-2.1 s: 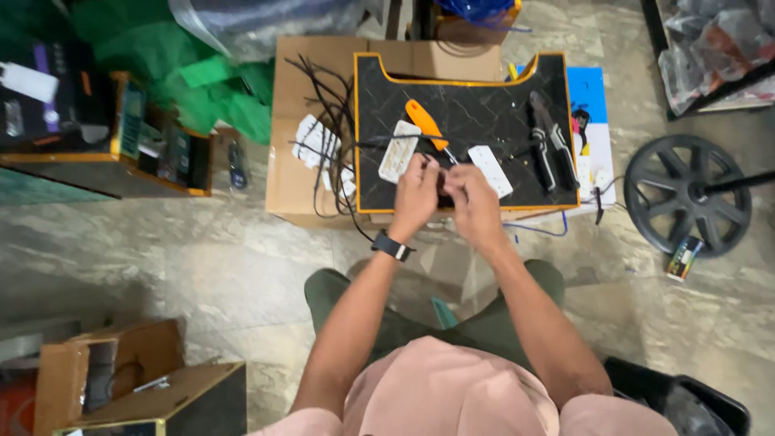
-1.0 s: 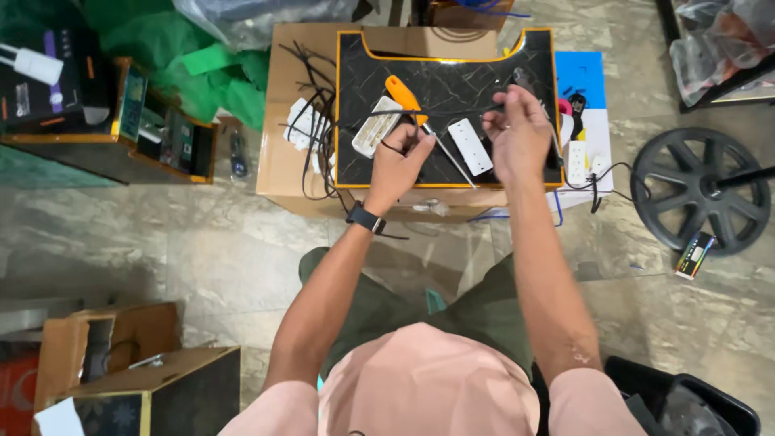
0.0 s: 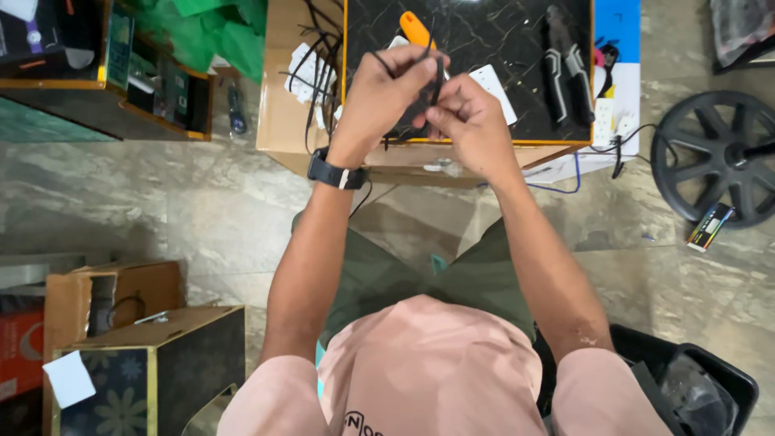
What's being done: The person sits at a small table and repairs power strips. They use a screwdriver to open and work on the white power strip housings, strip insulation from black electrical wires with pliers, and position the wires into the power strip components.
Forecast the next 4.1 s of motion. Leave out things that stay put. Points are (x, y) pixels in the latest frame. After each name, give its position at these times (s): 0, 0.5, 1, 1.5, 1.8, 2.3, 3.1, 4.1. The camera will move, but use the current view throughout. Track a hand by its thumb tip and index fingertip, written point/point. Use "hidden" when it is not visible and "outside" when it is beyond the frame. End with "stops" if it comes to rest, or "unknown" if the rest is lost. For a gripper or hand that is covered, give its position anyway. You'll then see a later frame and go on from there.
black electrical cord: (418, 115) (449, 88) (453, 109) (465, 120) (474, 124) (485, 132) (487, 136) (444, 63)
black and grey pliers: (564, 63) (564, 63) (564, 63) (564, 63) (564, 63) (564, 63) (564, 63) (571, 42)
left hand: (431, 64)/(442, 65) (466, 91)/(464, 81) (472, 97)/(457, 91) (480, 72)/(477, 63) (484, 66)/(484, 60) (490, 44)/(490, 62) (525, 73)/(531, 82) (491, 50)/(491, 56)
right hand: (429, 112)/(435, 104) (476, 97)/(487, 81) (473, 110)/(485, 97) (480, 79)/(495, 62) (491, 71)/(508, 48) (506, 66)/(511, 63) (579, 53)/(611, 47) (574, 53)/(556, 59)

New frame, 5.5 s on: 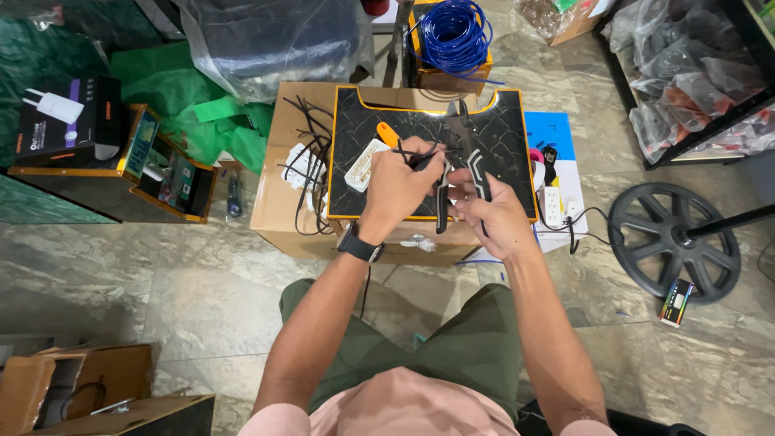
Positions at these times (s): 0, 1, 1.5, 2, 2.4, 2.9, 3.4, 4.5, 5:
black electrical cord: (414, 163) (392, 213) (395, 226) (407, 221) (395, 224) (375, 231) (375, 244) (376, 250) (381, 254)
black and grey pliers: (461, 160) (452, 162) (471, 148) (469, 147) (466, 152) (450, 160) (444, 163) (441, 165) (444, 174)
left hand: (441, 156)/(439, 157) (431, 164)/(410, 175) (418, 152)/(432, 152) (419, 153)/(423, 145) (420, 153)/(432, 150) (433, 155)/(429, 149) (431, 154)/(427, 146) (435, 184)/(421, 168) (430, 185)/(406, 181)
right hand: (463, 208)/(453, 180) (456, 214)/(452, 185) (459, 195)/(456, 162) (468, 197)/(473, 139) (466, 200)/(467, 143) (456, 212)/(462, 141) (452, 214)/(456, 146) (446, 208)/(448, 176) (447, 223)/(444, 193)

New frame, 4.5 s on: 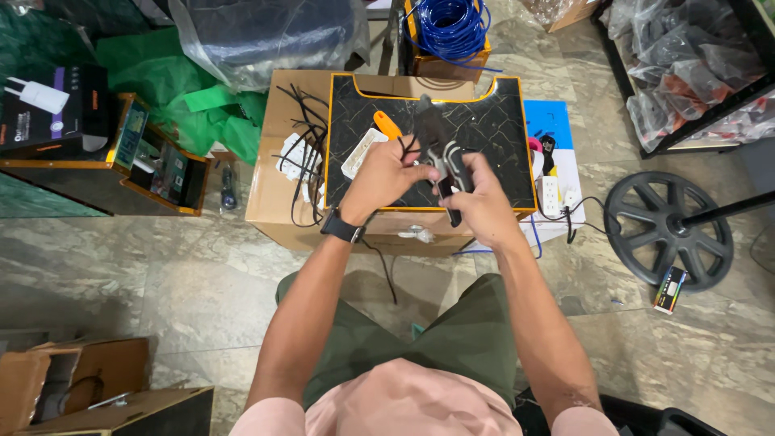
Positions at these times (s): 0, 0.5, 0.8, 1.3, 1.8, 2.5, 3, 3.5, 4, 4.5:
black electrical cord: (375, 242) (380, 245) (385, 245) (385, 243) (370, 229) (365, 230) (389, 224) (385, 231) (387, 228) (393, 222)
black and grey pliers: (442, 155) (447, 164) (487, 152) (499, 156) (495, 156) stops
flat white power strip cover: (448, 173) (448, 173) (448, 173) (448, 173) (448, 173) (448, 173) (467, 139) stops
left hand: (436, 175)/(422, 158) (430, 176)/(406, 172) (433, 168)/(408, 173) (412, 153)/(412, 161) (378, 154)/(390, 152) (375, 173)/(384, 162) (411, 170)/(420, 167) (408, 169)/(414, 166) (414, 169)/(416, 174) (409, 172)/(404, 172)
right hand: (447, 199)/(448, 166) (447, 214)/(445, 183) (471, 193)/(478, 171) (495, 184)/(511, 163) (491, 175)/(506, 160) (478, 172)/(485, 167) (477, 162)/(487, 149) (484, 161)/(480, 158) (476, 166)/(474, 164) (423, 164)/(422, 162)

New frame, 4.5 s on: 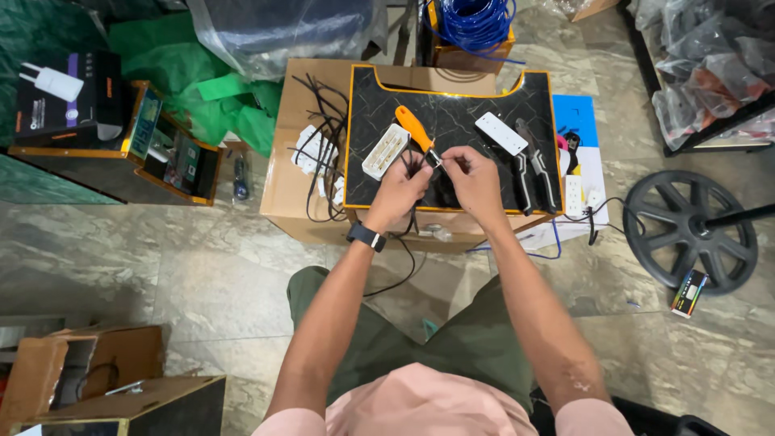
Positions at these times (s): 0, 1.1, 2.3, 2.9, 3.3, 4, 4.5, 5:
left hand: (431, 169)/(426, 168) (432, 154)/(434, 153) (436, 163)/(440, 161) (439, 163)/(442, 160) (439, 164)/(442, 165) (443, 164)/(446, 164) (443, 164)/(445, 168) (436, 161)/(433, 164)
right hand: (447, 161)/(445, 159) (442, 152)/(437, 152) (460, 152)/(461, 145) (452, 159)/(452, 154) (454, 161)/(458, 154) (451, 167)/(450, 163) (449, 165)/(449, 160) (440, 169)/(440, 157)

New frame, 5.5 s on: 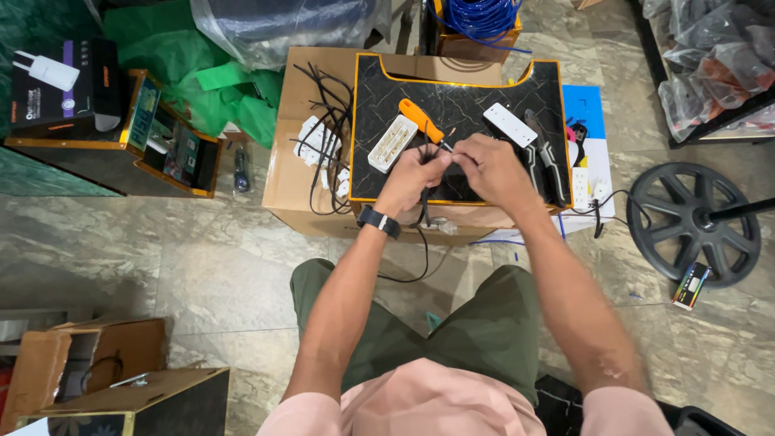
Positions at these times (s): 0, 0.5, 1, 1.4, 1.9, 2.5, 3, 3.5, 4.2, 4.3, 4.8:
black electrical cord: (424, 211) (423, 215) (422, 214) (420, 229) (411, 240) (409, 242) (411, 234) (417, 212) (428, 205) (434, 205) (435, 203)
left hand: (449, 157)/(447, 160) (454, 165)/(450, 164) (454, 164)/(452, 162) (458, 164)/(455, 157) (473, 175)/(472, 159) (460, 177)/(467, 160) (463, 167)/(460, 160) (459, 156)/(456, 159) (450, 142)/(454, 149) (447, 137)/(451, 145) (437, 131)/(442, 140)
right hand: (457, 158)/(458, 154) (463, 162)/(463, 167) (465, 166)/(465, 164) (480, 163)/(477, 173) (447, 193)/(424, 194) (503, 156)/(502, 148) (481, 164)/(481, 156) (469, 168)/(470, 158) (479, 155)/(474, 163) (486, 153)/(480, 159) (491, 150)/(485, 158)

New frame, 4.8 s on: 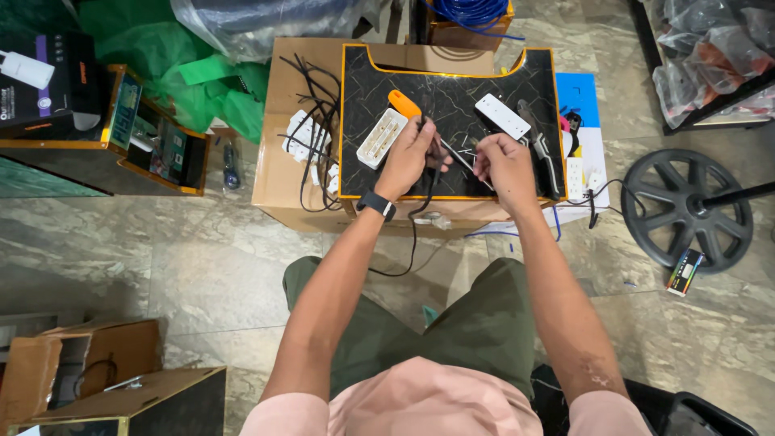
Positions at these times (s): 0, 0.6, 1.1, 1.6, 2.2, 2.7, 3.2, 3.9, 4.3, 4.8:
black electrical cord: (429, 197) (406, 202) (407, 199) (408, 200) (414, 196) (435, 196) (428, 194) (409, 197) stops
flat white power strip cover: (503, 116) (503, 116) (503, 116) (503, 116) (503, 116) (503, 116) (503, 116) (511, 110) (491, 126) (492, 128)
left hand: (429, 124)/(435, 133) (435, 127)/(431, 131) (426, 127)/(432, 129) (436, 131)/(440, 130) (439, 135)/(448, 131) (440, 126)/(443, 128) (444, 142)/(449, 136) stops
right hand: (485, 142)/(479, 150) (498, 149)/(496, 145) (493, 150)/(489, 145) (502, 143)/(501, 140) (476, 158)/(482, 144) (487, 137)/(482, 139) (476, 148)/(475, 144) (538, 150)/(553, 145) (520, 178)/(536, 166) (551, 162)/(548, 152)

